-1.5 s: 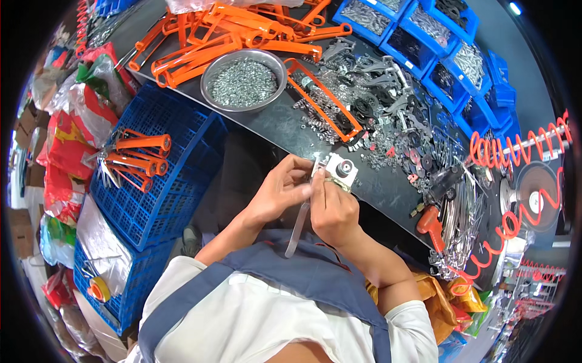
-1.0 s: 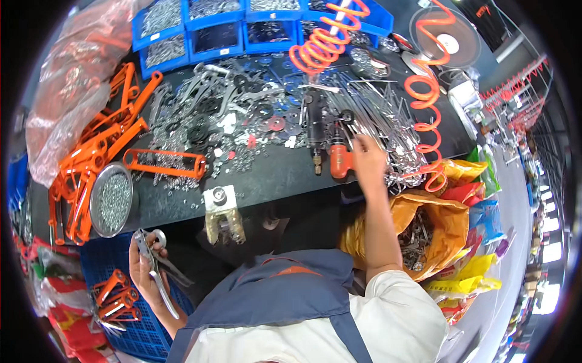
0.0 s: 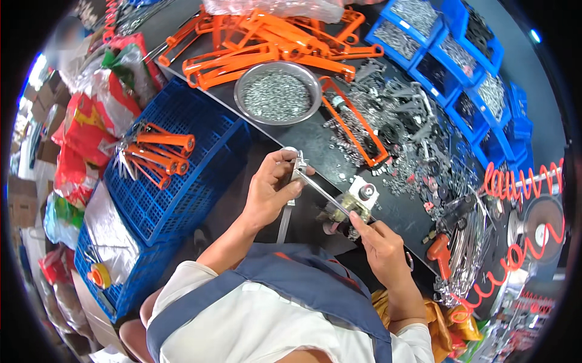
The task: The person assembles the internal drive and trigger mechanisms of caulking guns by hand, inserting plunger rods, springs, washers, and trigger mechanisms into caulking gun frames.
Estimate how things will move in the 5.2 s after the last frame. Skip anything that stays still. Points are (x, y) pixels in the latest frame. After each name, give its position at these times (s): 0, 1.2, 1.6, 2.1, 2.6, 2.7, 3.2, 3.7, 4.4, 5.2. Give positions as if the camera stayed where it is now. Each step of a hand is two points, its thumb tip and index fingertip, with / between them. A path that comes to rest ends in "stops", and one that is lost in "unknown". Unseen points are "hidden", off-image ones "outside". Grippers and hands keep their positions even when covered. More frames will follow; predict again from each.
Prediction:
silver caulking gun handle with trigger: (291, 194) (358, 226) (333, 228) (319, 212) (352, 217) (354, 222) (355, 231) (340, 235) (322, 230) (350, 241)
steel plunger rod: (326, 195) (373, 271) (372, 261) (363, 247) (378, 255) (380, 257) (380, 265) (361, 262) (348, 256) (370, 268)
left hand: (300, 183)/(293, 153) (336, 239)/(341, 213) (355, 247)/(366, 226) (347, 221)/(351, 207) (375, 228)/(372, 222) (379, 232)/(378, 226) (372, 248)/(377, 240) (355, 249)/(358, 242) (340, 240)/(341, 235) (366, 251)/(366, 247)
right hand: (365, 236)/(354, 215) (388, 246)/(373, 224) (408, 208)/(407, 205) (412, 189)/(416, 187) (393, 228)/(397, 219) (391, 231)/(393, 221) (381, 242)/(380, 228) (393, 203)/(394, 199) (350, 146)/(356, 141) (421, 187)/(423, 184)

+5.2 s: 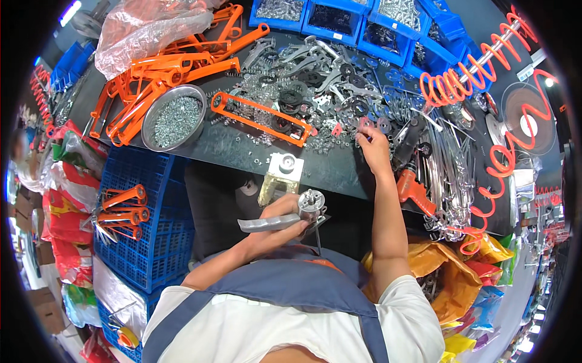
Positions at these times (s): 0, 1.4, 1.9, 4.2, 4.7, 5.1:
silver caulking gun handle with trigger: (283, 221) (277, 226) (247, 230) (275, 222) stops
left hand: (305, 224)/(305, 219) (303, 219)/(317, 202) (269, 222)/(280, 198) unknown
right hand: (359, 133)/(360, 129) (326, 205)/(309, 202) (292, 195)/(280, 193) (308, 115)/(307, 111) (313, 108)/(313, 108) (292, 194)/(294, 200)

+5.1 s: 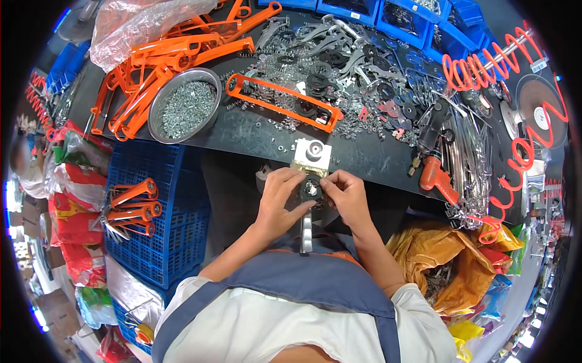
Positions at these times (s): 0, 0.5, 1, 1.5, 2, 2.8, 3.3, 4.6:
orange caulking gun frame: (284, 103) (284, 103) (284, 103) (284, 103) (289, 86) (221, 162) (222, 161) (223, 173)
left hand: (310, 202)/(304, 174) (304, 199)/(302, 181) (302, 194)/(300, 176) (311, 199)/(304, 181) (286, 188)/(279, 167) (285, 203)/(264, 154) (280, 200)/(263, 159) (283, 209)/(263, 165)
right hand: (321, 182)/(322, 189) (320, 189)/(327, 193) (317, 182)/(321, 186) (318, 180)/(328, 177) (323, 113)/(330, 114) (310, 138)/(320, 126) (323, 135)/(328, 130) (313, 142)/(315, 137)

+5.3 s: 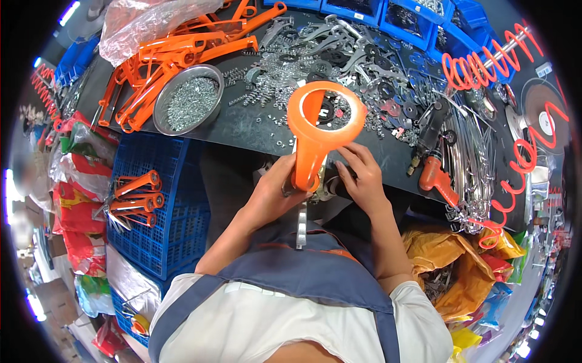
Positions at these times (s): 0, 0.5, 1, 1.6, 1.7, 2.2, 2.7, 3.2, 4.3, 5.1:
orange caulking gun frame: (316, 141) (292, 147) (308, 141) (303, 152) (307, 151) (302, 149) (301, 141) (294, 116) stops
orange pneumatic screwdriver: (435, 177) (435, 177) (435, 177) (435, 177) (435, 177) (435, 177) (435, 177) (429, 173) (397, 209) (374, 218)
round metal plunger disc: hidden hidden (403, 118) (306, 186) (307, 187) (310, 184) (309, 181) stops
left hand: (307, 195)/(307, 157) (298, 195)/(303, 159) (306, 196)/(301, 159) (304, 198)/(291, 172) (304, 199)/(298, 180) (299, 200)/(301, 177) (299, 202)/(304, 171) (198, 104)/(196, 93) (258, 167)/(267, 174) (280, 182)/(288, 195)
right hand: (339, 166)/(340, 151) (388, 141)/(390, 134) (398, 120)/(396, 124) (312, 186)/(316, 194) (312, 187)/(315, 196) (307, 190)/(321, 196) (315, 191)/(323, 195) (438, 184)/(440, 170) (386, 244)/(366, 208) (355, 240)/(348, 230)

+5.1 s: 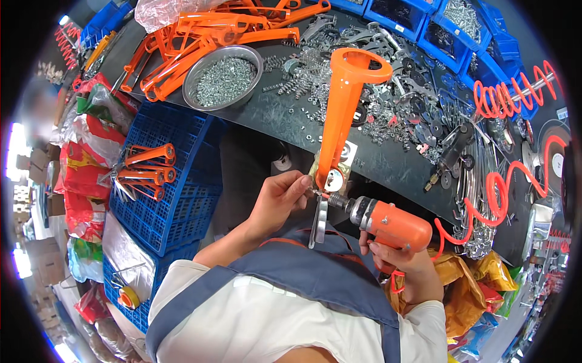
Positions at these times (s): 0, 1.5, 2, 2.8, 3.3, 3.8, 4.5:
orange pneumatic screwdriver: (394, 226) (391, 224) (386, 226) (387, 230) (404, 207) (387, 167) (412, 231)
left hand: (306, 176)/(311, 190) (303, 181)/(304, 179) (301, 186)/(303, 186) (305, 178)/(308, 200) (331, 197)/(333, 189) (333, 199)/(333, 192) (288, 185)/(297, 182)
right hand: (372, 245)/(367, 234) (370, 243)/(366, 226) (366, 245)/(361, 229) (367, 248)/(362, 234) (388, 227)/(386, 208) (386, 202)/(375, 190) (397, 255)/(394, 243)

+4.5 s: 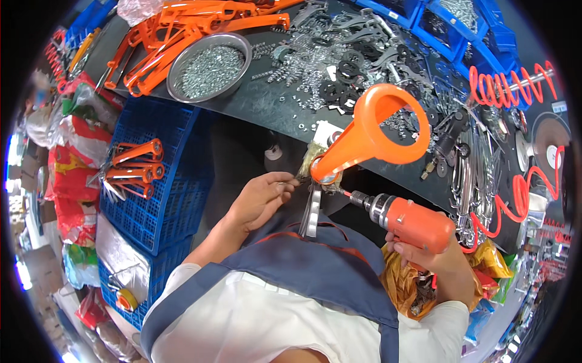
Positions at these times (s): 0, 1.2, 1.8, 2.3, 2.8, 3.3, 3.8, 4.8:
silver caulking gun handle with trigger: (313, 206) (313, 206) (313, 206) (313, 206) (313, 206) (313, 206) (303, 214) (269, 221)
orange caulking gun frame: (362, 141) (362, 141) (362, 141) (362, 141) (362, 141) (362, 141) (347, 136) (206, 110)
orange pneumatic screwdriver: (415, 223) (387, 226) (406, 215) (370, 179) (389, 182) (441, 178) (454, 191) (454, 191)
round metal plunger disc: (321, 169) (321, 169) (321, 169) (321, 169) (321, 169) (321, 169) (311, 173) (280, 186)
left hand: (281, 177)/(290, 173) (295, 180)/(299, 188) (309, 194)/(303, 169) (330, 186)/(323, 155) (328, 193)/(320, 153) (295, 146)/(302, 91) (340, 165)/(336, 141) (161, 137)/(233, 106)
right hand: (398, 247)/(395, 234) (367, 244)/(363, 232) (388, 236)/(385, 214) (381, 203)/(378, 190) (399, 207)/(395, 199) (447, 194)/(450, 184) (297, 196)/(286, 198) (331, 185)/(317, 213)

